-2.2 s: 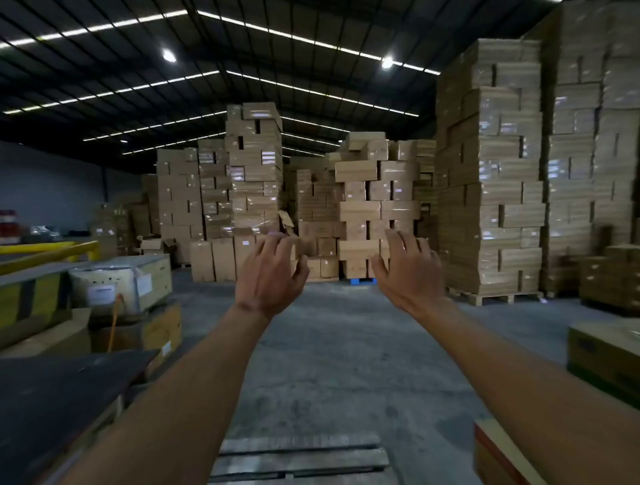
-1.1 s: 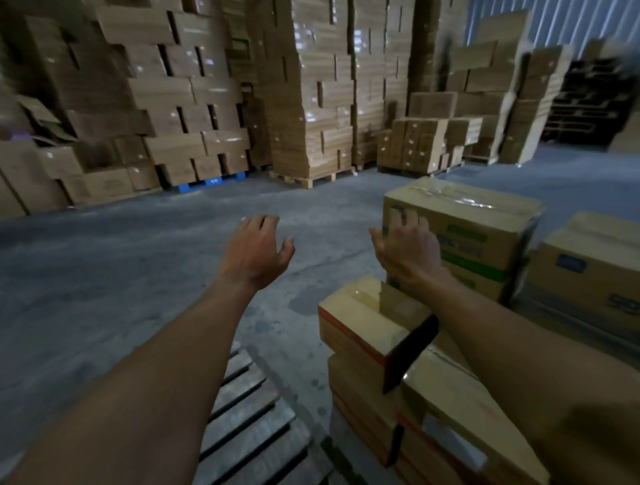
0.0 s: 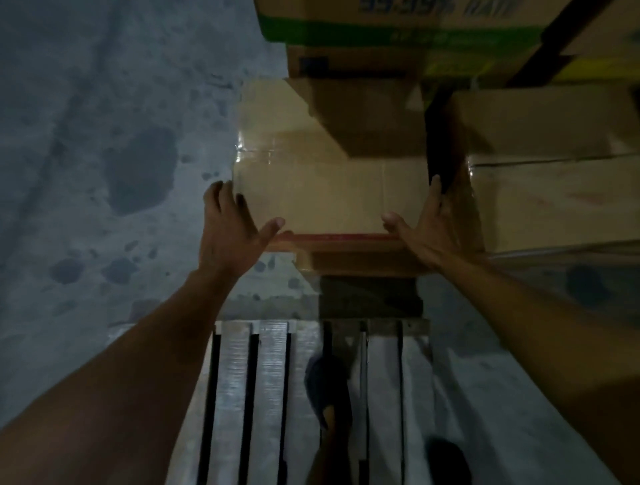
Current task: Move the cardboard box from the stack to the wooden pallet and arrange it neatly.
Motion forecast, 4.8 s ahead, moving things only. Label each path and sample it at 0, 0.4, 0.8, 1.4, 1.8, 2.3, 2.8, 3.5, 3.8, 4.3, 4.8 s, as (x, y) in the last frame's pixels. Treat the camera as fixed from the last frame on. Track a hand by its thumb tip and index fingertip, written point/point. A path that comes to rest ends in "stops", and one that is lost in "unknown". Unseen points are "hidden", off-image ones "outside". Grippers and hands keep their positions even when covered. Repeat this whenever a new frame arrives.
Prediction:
taped cardboard box with red edge stripe: (332, 162) (330, 164) (282, 209) outside outside outside outside outside outside stops
left hand: (284, 223)/(228, 186) (280, 212)/(254, 194) (225, 315)/(168, 279) outside outside outside outside outside outside outside outside
right hand: (382, 212)/(437, 176) (385, 203)/(418, 179) (374, 250)/(398, 196) outside outside outside outside outside outside outside outside/(323, 445)

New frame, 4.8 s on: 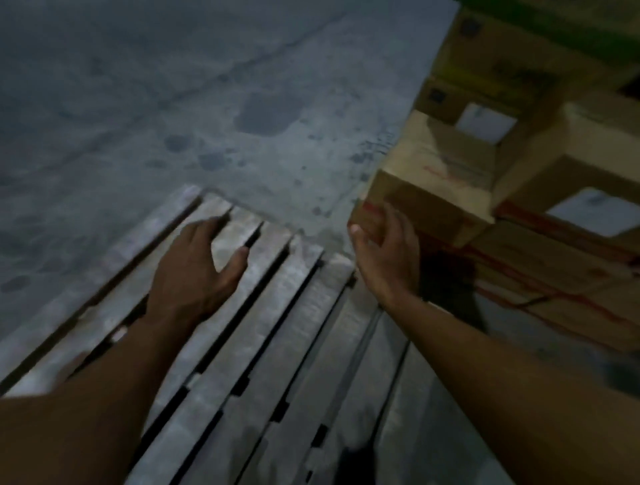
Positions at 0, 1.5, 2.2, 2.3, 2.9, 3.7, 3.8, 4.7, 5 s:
Glodway cardboard box with clear tape: (435, 180) (440, 163) (426, 162) (418, 161) (316, 139) (115, 319) (106, 324) (120, 337) (112, 343)
left hand: (243, 248)/(216, 221) (404, 162)/(385, 165) (389, 163)/(382, 151) (383, 161)/(375, 149) (296, 164)/(265, 160) (68, 421)/(37, 419) (59, 440)/(32, 436) (93, 440)/(45, 460) (85, 431)/(23, 434)
right hand: (356, 223)/(387, 202) (465, 205)/(477, 216) (454, 186)/(467, 193) (449, 185)/(463, 187) (376, 149)/(382, 140) (167, 302)/(168, 281) (152, 315)/(153, 292) (160, 341)/(182, 312) (168, 330)/(192, 301)

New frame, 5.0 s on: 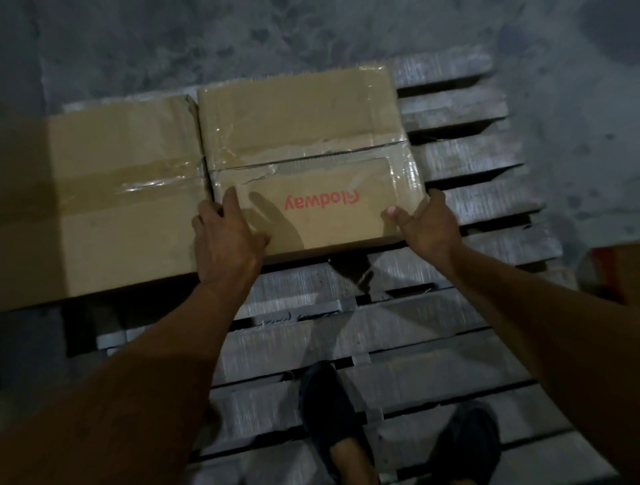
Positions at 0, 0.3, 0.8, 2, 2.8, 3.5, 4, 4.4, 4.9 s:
Glodway cardboard box with clear tape: (308, 162) (369, 168) stops
Glodway cardboard box with brown tape: hidden outside outside outside (636, 154) (473, 130) (431, 129) (425, 133) (423, 134)
left hand: (268, 233)/(228, 188) (389, 143)/(359, 107) outside outside outside (549, 217)/(511, 188) (479, 215)/(447, 191) (475, 201)/(417, 188) (458, 210)/(420, 188)
right hand: (389, 204)/(423, 193) (501, 174)/(533, 164) outside outside outside outside (639, 169)/outside (602, 171)/(606, 151) (587, 178)/(594, 162)

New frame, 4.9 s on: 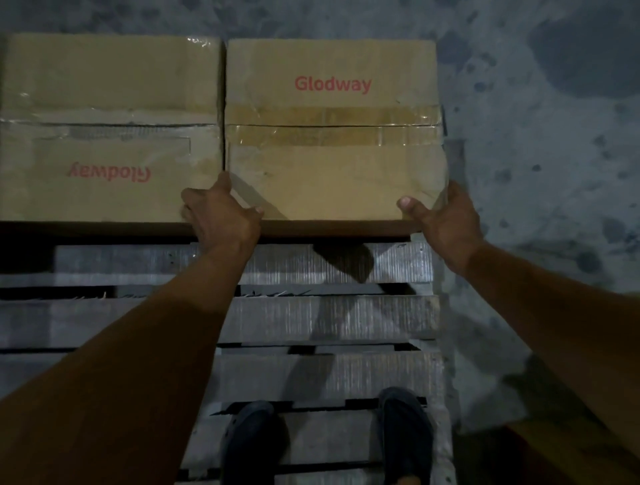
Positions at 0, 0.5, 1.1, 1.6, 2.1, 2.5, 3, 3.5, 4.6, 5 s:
Glodway cardboard box with white label: outside outside outside outside outside outside outside outside (94, 410) outside
left hand: (261, 208)/(227, 177) (269, 201)/(242, 168) outside unknown
right hand: (402, 197)/(429, 183) (414, 203)/(457, 193) outside unknown

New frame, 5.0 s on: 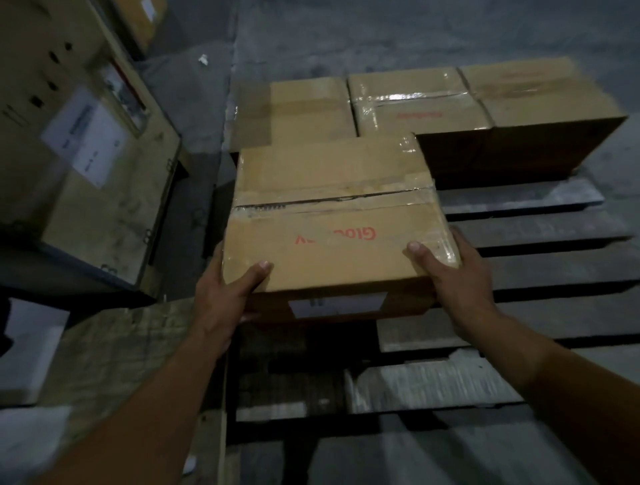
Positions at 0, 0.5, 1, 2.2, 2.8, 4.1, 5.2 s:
Glodway cardboard box with white label: (335, 222) (305, 214) (306, 215) (300, 203) stops
left hand: (267, 262)/(245, 239) (237, 245)/(215, 231) (243, 242)/(223, 233) (253, 248)/(228, 230) (637, 252)/(592, 212) outside outside
right hand: (411, 242)/(426, 231) (348, 229)/(365, 221) (343, 230)/(358, 221) (366, 239)/(395, 223) outside outside outside

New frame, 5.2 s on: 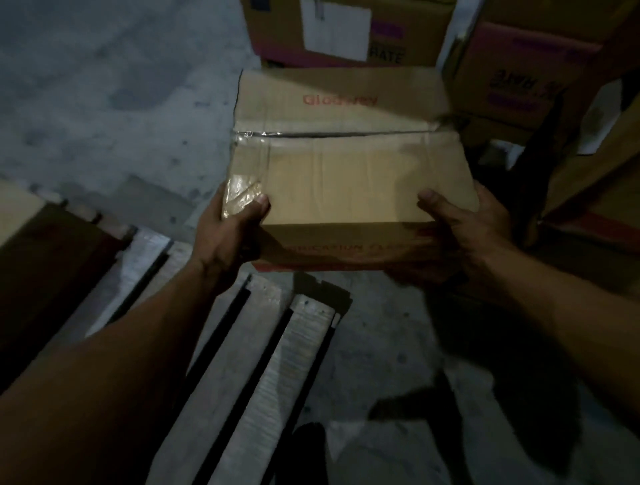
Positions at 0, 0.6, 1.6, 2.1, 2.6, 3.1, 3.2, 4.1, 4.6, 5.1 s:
Glodway cardboard box with loose top seam: (348, 160) outside hidden hidden hidden hidden hidden hidden hidden hidden
left hand: (263, 198)/(251, 183) outside unknown
right hand: (419, 190)/(442, 178) (224, 374)/(241, 338) outside outside outside outside outside outside outside outside

